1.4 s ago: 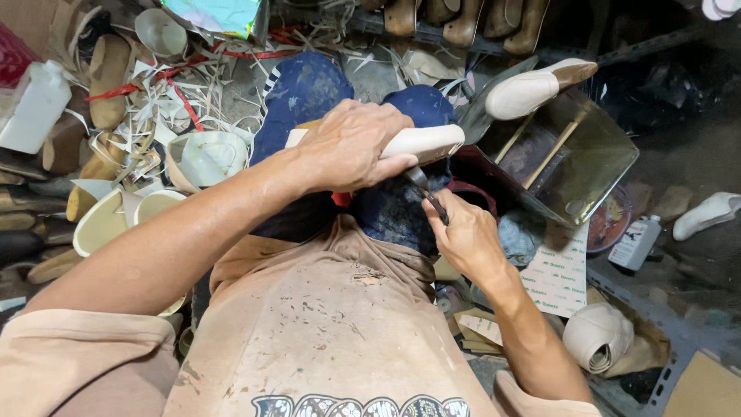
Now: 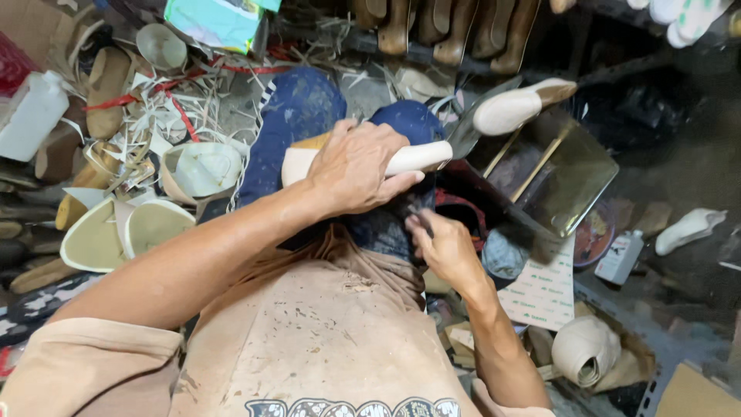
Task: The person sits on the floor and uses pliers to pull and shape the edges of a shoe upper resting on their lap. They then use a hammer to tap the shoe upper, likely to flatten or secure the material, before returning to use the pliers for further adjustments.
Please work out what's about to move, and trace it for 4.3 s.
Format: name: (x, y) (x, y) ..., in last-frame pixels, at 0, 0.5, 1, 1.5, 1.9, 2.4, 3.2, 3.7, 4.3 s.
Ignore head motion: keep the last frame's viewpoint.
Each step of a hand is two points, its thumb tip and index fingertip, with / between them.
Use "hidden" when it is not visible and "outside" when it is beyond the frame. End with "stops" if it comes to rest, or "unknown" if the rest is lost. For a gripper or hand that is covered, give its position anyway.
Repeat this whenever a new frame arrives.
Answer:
cream shoe upper on wooden last: (370, 160) (372, 143) (355, 140) (352, 147) (353, 150) (353, 157) (362, 156) (361, 159) (359, 198)
dark metal pliers: (416, 217) (375, 255) stops
wooden-handled cobbler's hammer: (562, 6) outside (527, 89) (446, 156) (438, 169) (450, 159) (369, 203) (419, 193) (513, 203)
left hand: (417, 179)/(403, 154) (405, 155)/(393, 138) (367, 150)/(405, 113) (373, 156)/(406, 119) (376, 158)/(410, 116) (391, 153)/(412, 118) (386, 114)/(397, 111) (389, 115)/(401, 117) (355, 228)/(361, 142)
right hand: (409, 225)/(413, 233) outside (502, 103)/(489, 95) (433, 161)/(438, 158) (422, 166)/(424, 167) (435, 163)/(432, 173) (357, 194)/(365, 193) (410, 179)/(393, 208) (482, 203)/(485, 206)

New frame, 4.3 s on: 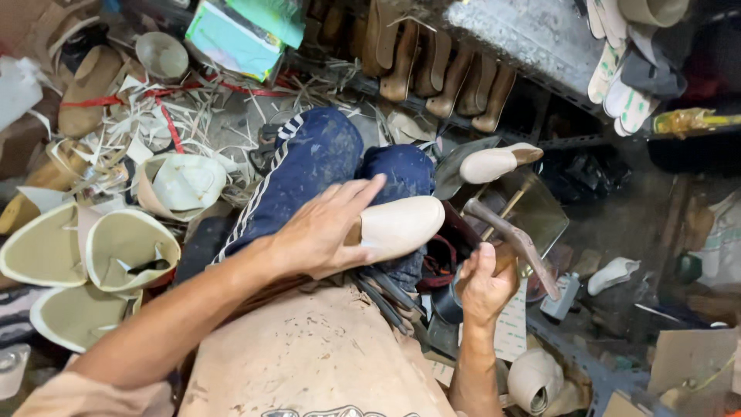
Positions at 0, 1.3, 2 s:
cream shoe upper on wooden last: (376, 232) (395, 202) (396, 198)
wooden-handled cobbler's hammer: (506, 248) (467, 206) (476, 257)
left hand: (370, 259)/(384, 181) (386, 230)/(376, 183) (387, 221)/(371, 181)
right hand: (476, 244)/(477, 247) (446, 200)/(450, 200) (456, 247)/(436, 265)

